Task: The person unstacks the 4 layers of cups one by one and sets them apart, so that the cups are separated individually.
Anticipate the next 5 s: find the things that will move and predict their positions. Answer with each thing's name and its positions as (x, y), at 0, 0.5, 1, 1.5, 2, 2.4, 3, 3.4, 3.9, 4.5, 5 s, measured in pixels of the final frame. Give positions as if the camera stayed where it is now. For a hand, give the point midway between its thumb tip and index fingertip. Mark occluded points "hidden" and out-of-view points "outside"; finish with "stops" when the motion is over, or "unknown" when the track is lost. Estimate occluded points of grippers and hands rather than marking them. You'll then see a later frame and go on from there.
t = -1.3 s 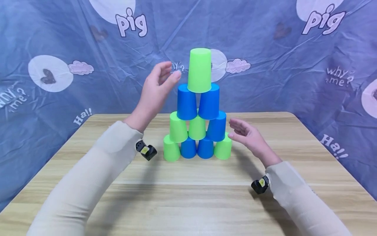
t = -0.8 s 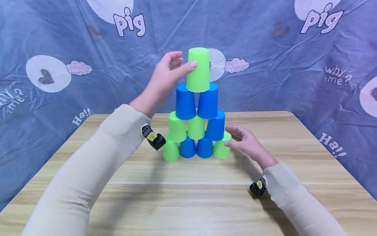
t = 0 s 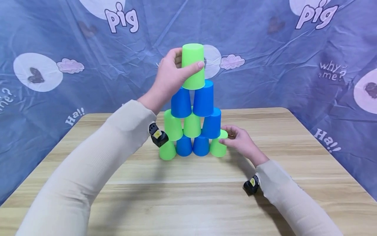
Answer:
green plastic cup: (193, 66) (193, 66) (192, 67) (188, 66) (173, 63) (159, 64) (141, 82) (131, 92) (118, 106) (110, 119) (111, 125)
left hand: (198, 55) (199, 57) (198, 57) (193, 56) (177, 53) (162, 55) (142, 74) (132, 86) (117, 100) (109, 115) (109, 122)

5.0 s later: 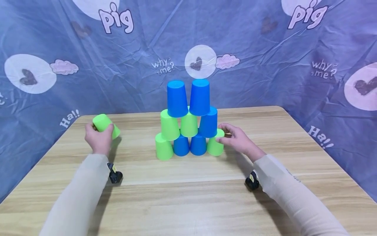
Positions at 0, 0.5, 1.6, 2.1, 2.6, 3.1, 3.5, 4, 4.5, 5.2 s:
green plastic cup: (107, 127) (109, 128) (111, 132) (112, 132) stops
left hand: (104, 123) (107, 126) (109, 129) (110, 130) (110, 131) (106, 127) (104, 118) (109, 109) (123, 103) (146, 99)

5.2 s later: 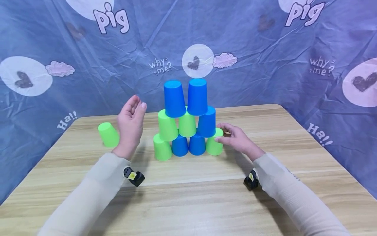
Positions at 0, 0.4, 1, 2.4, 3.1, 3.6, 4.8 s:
blue plastic cup: (174, 98) (174, 98) (174, 98) (174, 98) (173, 97) (171, 97) (148, 96)
left hand: (142, 99) (157, 98) (167, 94) (180, 92) (180, 92) (177, 92) (153, 90)

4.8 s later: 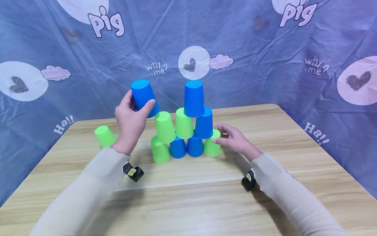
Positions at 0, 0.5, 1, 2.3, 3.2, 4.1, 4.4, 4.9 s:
blue plastic cup: (144, 98) (134, 100) (125, 106) (94, 119) (77, 127) (77, 140) (79, 143) (82, 147)
left hand: (149, 93) (138, 95) (129, 101) (96, 113) (77, 121) (75, 136) (78, 140) (79, 144)

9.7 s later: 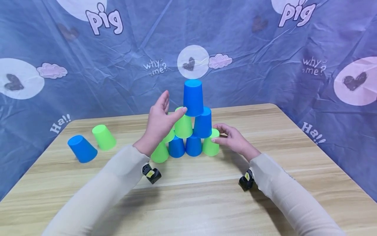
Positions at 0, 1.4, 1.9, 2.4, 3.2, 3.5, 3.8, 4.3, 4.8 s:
blue plastic cup: (193, 98) (193, 98) (193, 98) (189, 96) (173, 95) (167, 95) (159, 95) (144, 96) (130, 99)
left hand: (179, 97) (196, 94) (196, 94) (191, 93) (176, 92) (170, 93) (162, 92) (147, 94) (132, 96)

